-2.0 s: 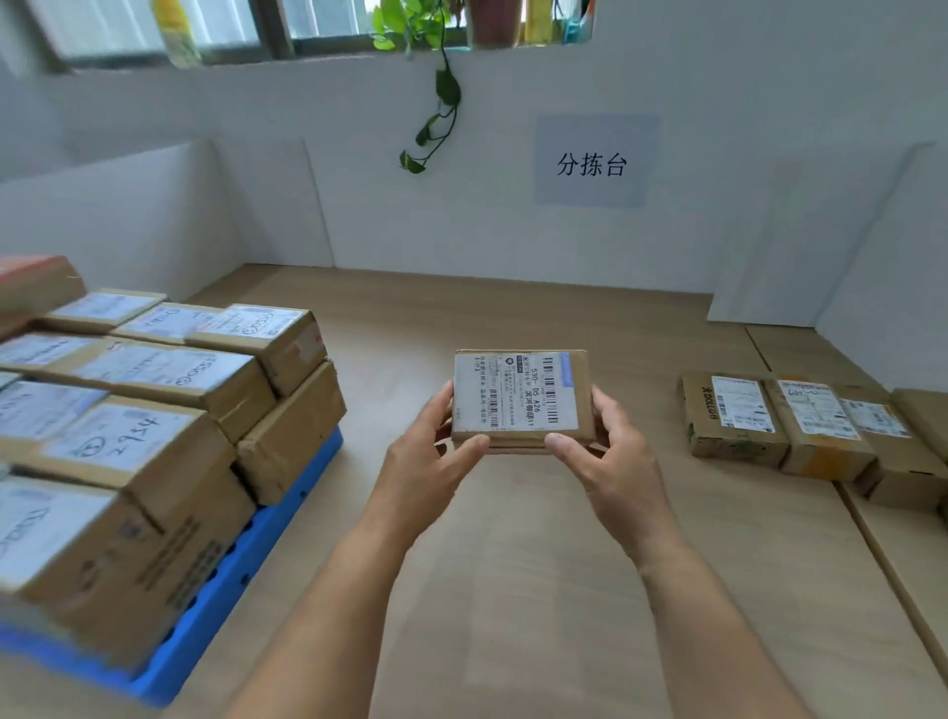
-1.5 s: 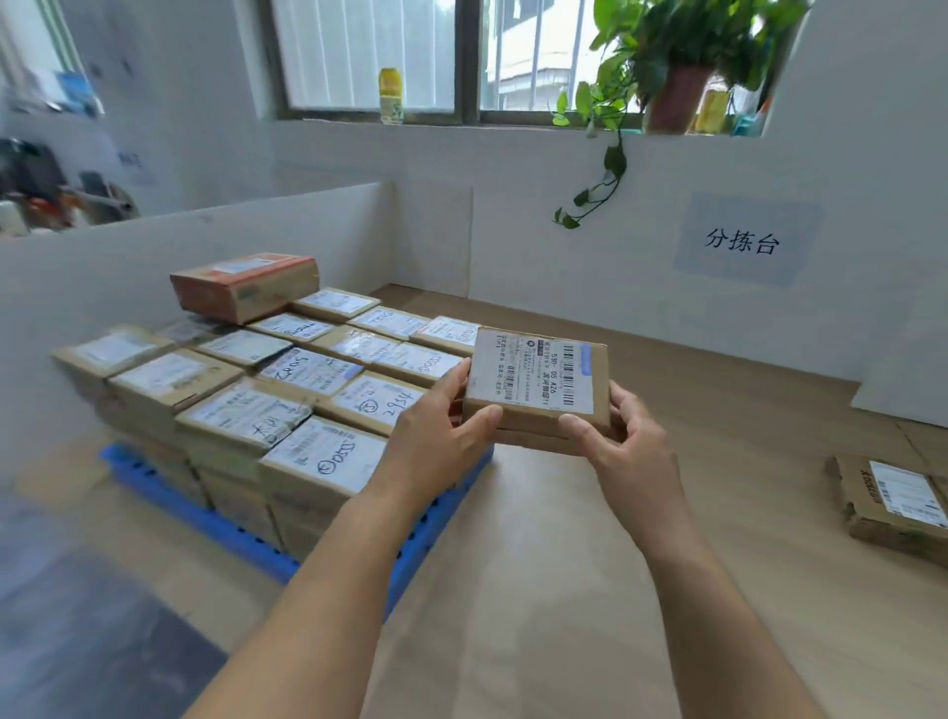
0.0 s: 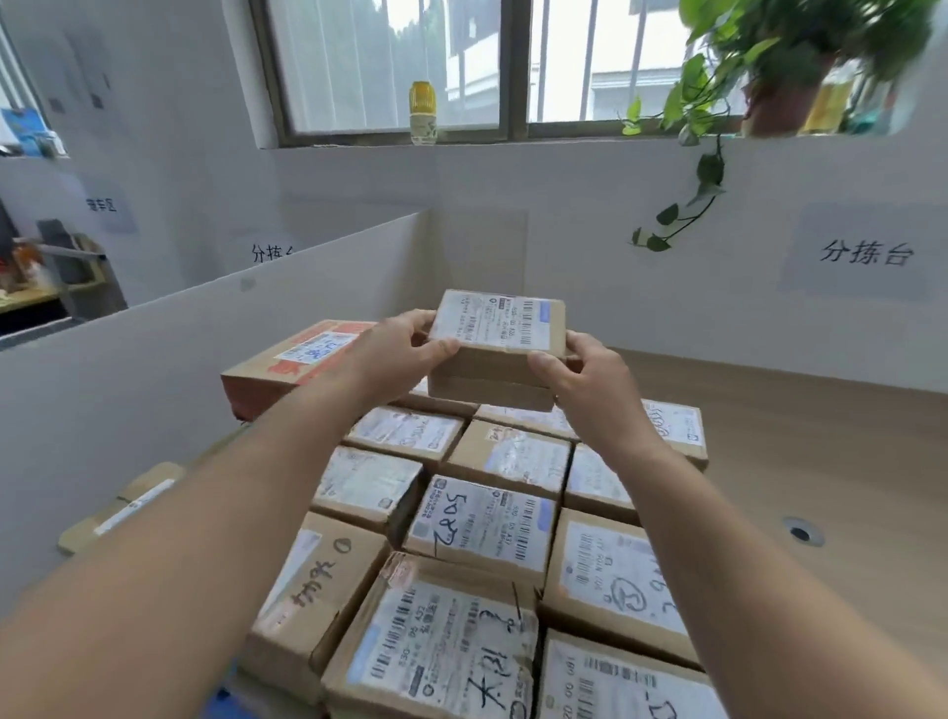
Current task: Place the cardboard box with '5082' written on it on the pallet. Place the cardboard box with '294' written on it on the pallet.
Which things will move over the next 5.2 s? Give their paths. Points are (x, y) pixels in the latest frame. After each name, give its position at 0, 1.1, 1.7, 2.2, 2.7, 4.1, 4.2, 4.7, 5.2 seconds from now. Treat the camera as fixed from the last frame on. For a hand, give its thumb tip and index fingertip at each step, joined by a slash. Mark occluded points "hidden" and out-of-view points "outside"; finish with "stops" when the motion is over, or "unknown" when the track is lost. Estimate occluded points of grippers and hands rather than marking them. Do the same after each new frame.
small cardboard box with blue-marked white label: (496, 344) (447, 357) (441, 357) (432, 351) stops
left hand: (453, 337)/(444, 315) (406, 333)/(400, 329) (408, 318)/(410, 295) (515, 374)/(521, 323) outside/(914, 625) outside outside outside outside
right hand: (532, 347)/(536, 328) (456, 342)/(461, 339) (473, 341)/(494, 321) (567, 380)/(590, 346) outside outside outside outside outside

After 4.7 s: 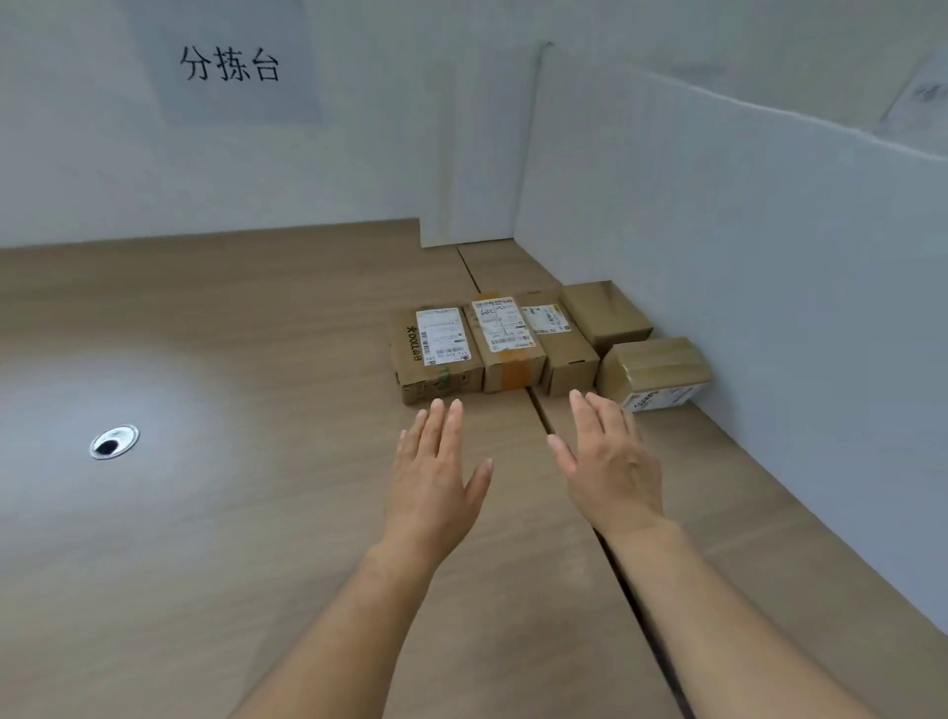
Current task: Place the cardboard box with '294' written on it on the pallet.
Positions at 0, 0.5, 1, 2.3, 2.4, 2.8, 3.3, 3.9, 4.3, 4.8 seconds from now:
cardboard box with handwritten 0555: (655, 374) (655, 374) (655, 383) (218, 664) outside hidden hidden hidden hidden hidden
left hand: (487, 446)/(450, 387) (650, 401)/(614, 359) (632, 379)/(626, 369) outside/(64, 682) outside unknown
right hand: (555, 452)/(579, 407) (699, 401)/(726, 374) (682, 389)/(701, 392) (301, 675)/(356, 509) outside/(254, 572) unknown

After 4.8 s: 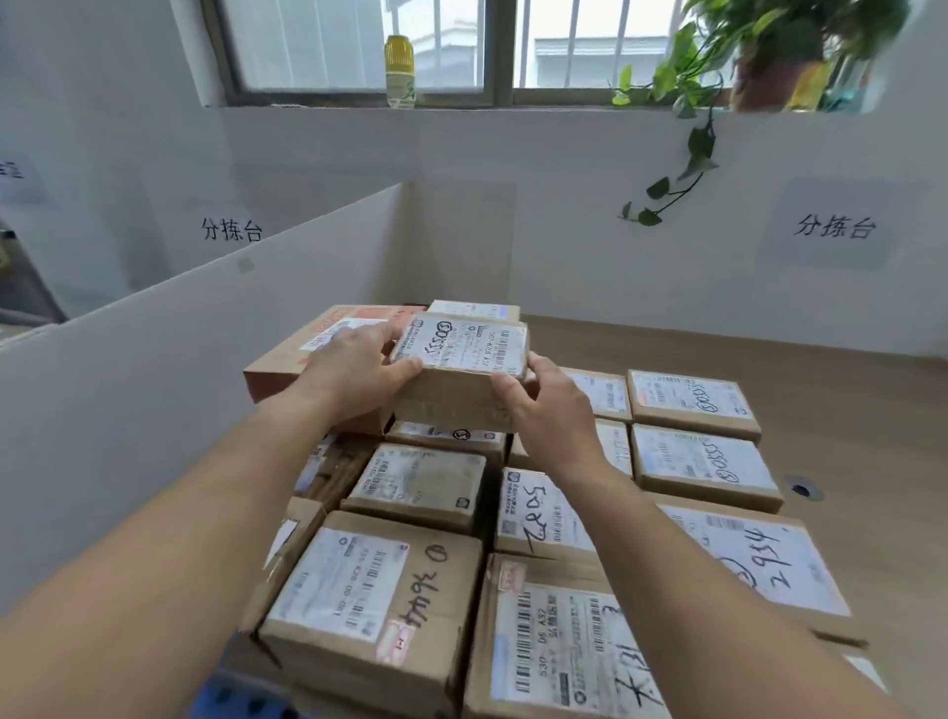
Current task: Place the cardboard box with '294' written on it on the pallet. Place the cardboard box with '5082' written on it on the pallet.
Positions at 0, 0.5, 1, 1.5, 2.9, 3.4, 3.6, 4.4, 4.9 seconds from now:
cardboard box with handwritten 0555: (459, 366) (454, 384) (456, 388) (433, 384) stops
left hand: (419, 357)/(407, 324) (408, 371)/(406, 349) (424, 366)/(417, 333) (580, 389)/(571, 335) outside outside outside outside outside
right hand: (497, 367)/(505, 361) (486, 378)/(491, 379) (502, 384)/(520, 373) (640, 391)/(651, 358) outside outside outside outside outside

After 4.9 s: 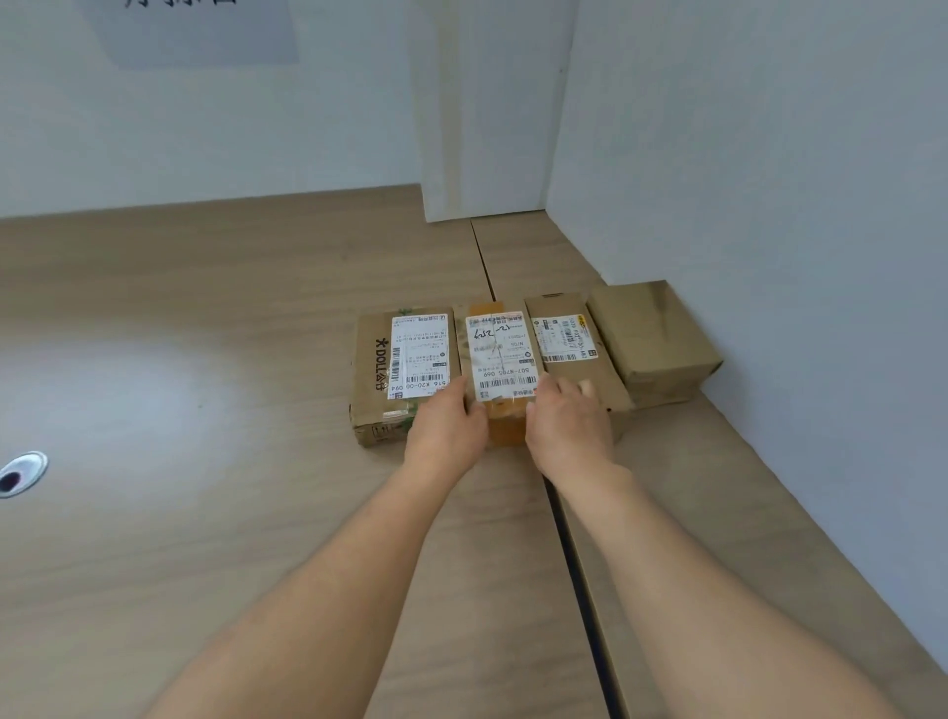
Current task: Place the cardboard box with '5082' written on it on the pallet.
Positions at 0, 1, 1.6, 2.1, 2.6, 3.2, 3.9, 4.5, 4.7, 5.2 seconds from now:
cardboard box with orange tape: (501, 369) (387, 569) outside hidden hidden hidden hidden outside outside outside
left hand: (474, 403)/(485, 394) outside/(288, 627) unknown
right hand: (541, 398)/(542, 379) outside/(465, 578) unknown

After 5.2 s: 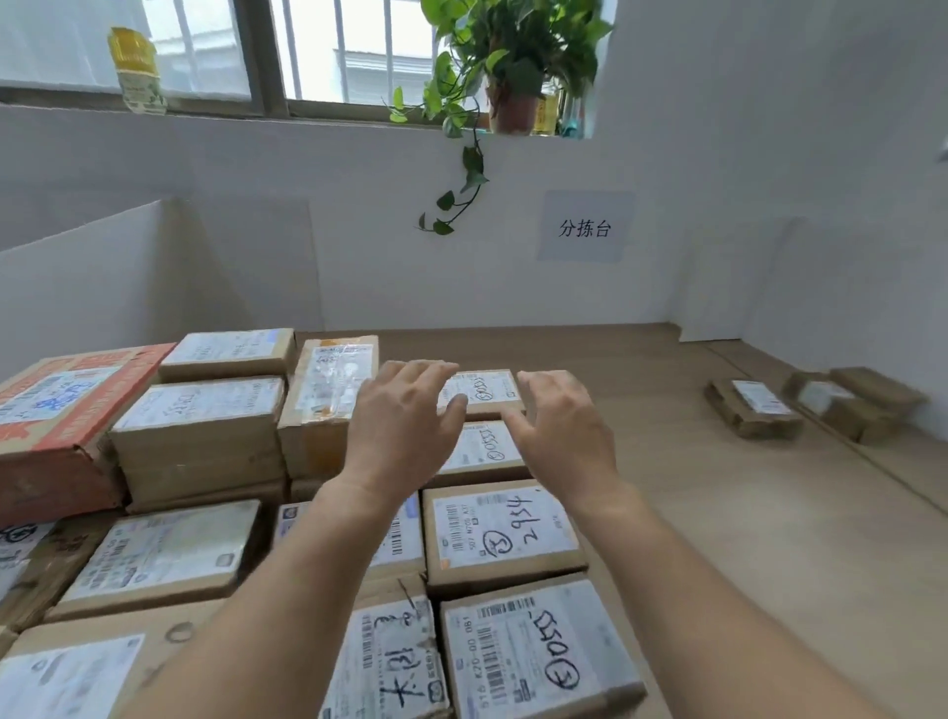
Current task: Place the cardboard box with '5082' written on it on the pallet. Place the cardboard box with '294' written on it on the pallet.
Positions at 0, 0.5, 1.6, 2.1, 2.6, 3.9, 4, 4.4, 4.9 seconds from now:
DOLL cardboard box with green-printed tape: (752, 408) (752, 408) (752, 408) (752, 408) (752, 408) (826, 388) (842, 388) (874, 400) (867, 415)
left hand: (461, 392)/(451, 365) (755, 510)/(714, 485) outside (907, 452)/(863, 410) (811, 418)/(776, 389) (845, 426)/(834, 395) (865, 430)/(854, 397) (920, 457)/(912, 412) (920, 486)/(918, 434)
right hand: (512, 395)/(518, 362) (762, 510)/(766, 468) outside (914, 478)/(931, 442) (839, 415)/(844, 390) (870, 421)/(866, 390) (890, 425)/(883, 390) (931, 444)/(907, 395) (926, 467)/(889, 406)

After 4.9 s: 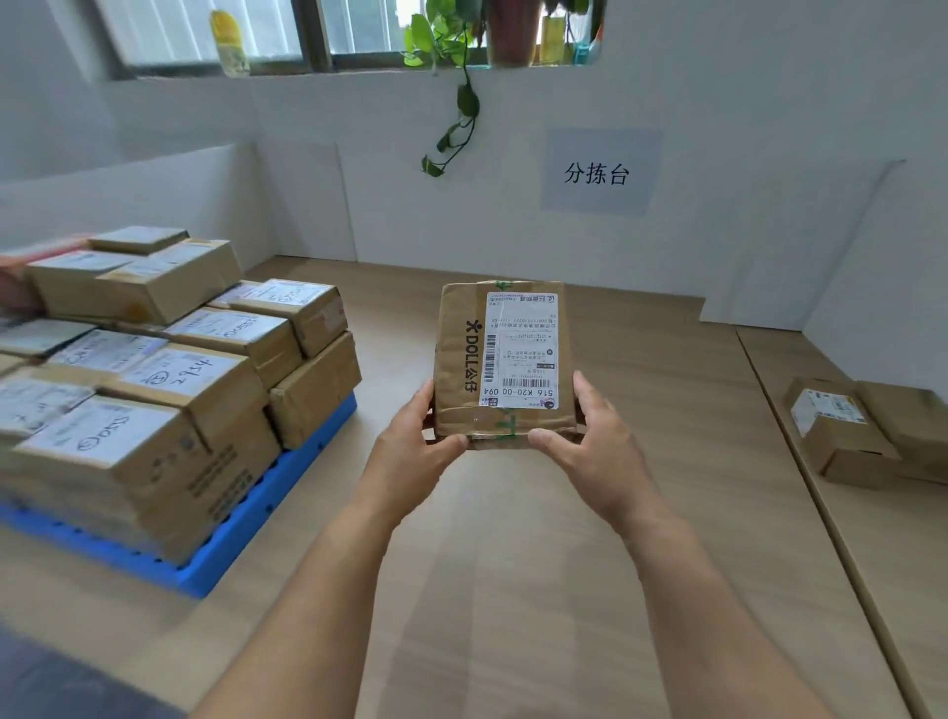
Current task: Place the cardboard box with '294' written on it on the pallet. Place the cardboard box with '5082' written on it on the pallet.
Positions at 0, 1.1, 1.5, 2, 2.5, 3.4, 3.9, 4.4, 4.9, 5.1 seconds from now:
DOLL cardboard box with green-printed tape: (504, 363) (302, 312) (308, 306) (253, 284) (251, 299) (253, 291) (253, 291) (253, 291) hidden hidden
left hand: (469, 435)/(472, 376) (210, 359)/(225, 316) (211, 342)/(219, 304) (149, 307)/(167, 285) (150, 293)/(164, 278) (163, 278)/(174, 256) (273, 363)/(290, 330) (484, 536)/(488, 462) (658, 535)/(645, 455) (712, 501)/(697, 431)
right hand: (529, 431)/(568, 367) (278, 358)/(320, 311) (264, 347)/(316, 311) (185, 308)/(236, 281) (193, 299)/(214, 288) (215, 299)/(251, 273) (312, 373)/(350, 335) (529, 551)/(579, 500) (684, 581)/(732, 540) (742, 555)/(788, 516)

